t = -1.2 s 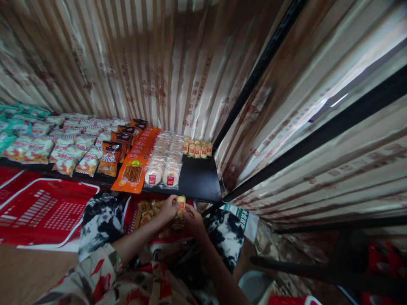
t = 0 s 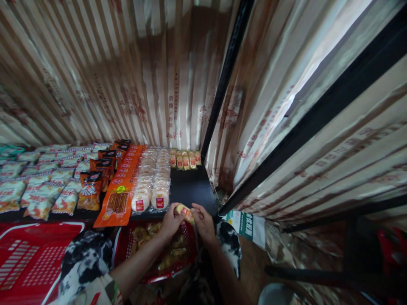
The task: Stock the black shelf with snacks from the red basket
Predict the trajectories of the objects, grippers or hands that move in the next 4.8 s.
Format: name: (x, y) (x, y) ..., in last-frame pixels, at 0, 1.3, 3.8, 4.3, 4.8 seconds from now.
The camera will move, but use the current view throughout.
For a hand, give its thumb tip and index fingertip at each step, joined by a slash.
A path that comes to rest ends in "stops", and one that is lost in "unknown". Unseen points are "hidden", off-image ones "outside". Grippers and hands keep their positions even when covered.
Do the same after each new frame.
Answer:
small yellow snack packet with red label: (185, 213) (192, 193) (200, 163) stops
left hand: (185, 213)/(182, 207) (192, 196)/(191, 197) (202, 174)/(204, 167) unknown
right hand: (192, 208)/(191, 205) (195, 192)/(200, 185) (201, 173)/(201, 166) stops

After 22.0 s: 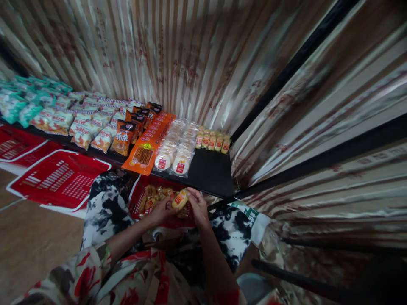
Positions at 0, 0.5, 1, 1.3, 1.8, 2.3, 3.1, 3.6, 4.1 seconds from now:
small yellow snack packet with red label: (180, 200) (192, 189) (201, 174) (205, 164) (205, 154) (209, 145) (209, 143) stops
left hand: (179, 210)/(175, 206) (189, 199)/(187, 195) (196, 184)/(198, 177) (201, 175)/(203, 169) (205, 164)/(207, 157) (208, 152)/(209, 150) (209, 151)/(207, 148) (210, 151)/(207, 146) (209, 152)/(210, 149)
right hand: (188, 193)/(187, 189) (191, 190)/(193, 184) (204, 174)/(205, 171) (207, 164)/(208, 162) (207, 157)/(207, 155) (210, 151)/(209, 149) stops

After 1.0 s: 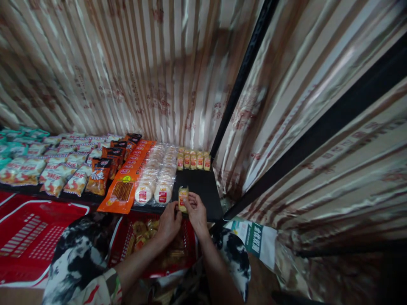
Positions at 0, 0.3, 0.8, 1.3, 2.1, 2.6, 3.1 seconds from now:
small yellow snack packet with red label: (183, 199) (186, 187) (185, 176) (189, 165) (188, 163) stops
left hand: (179, 212)/(181, 204) (183, 201)/(186, 192) (187, 186)/(189, 178) (189, 173)/(190, 171) (190, 171)/(188, 168) (191, 172)/(187, 167) (190, 173)/(191, 169)
right hand: (184, 199)/(187, 195) (188, 187)/(189, 184) (188, 179)/(188, 177) (191, 171)/(190, 169) stops

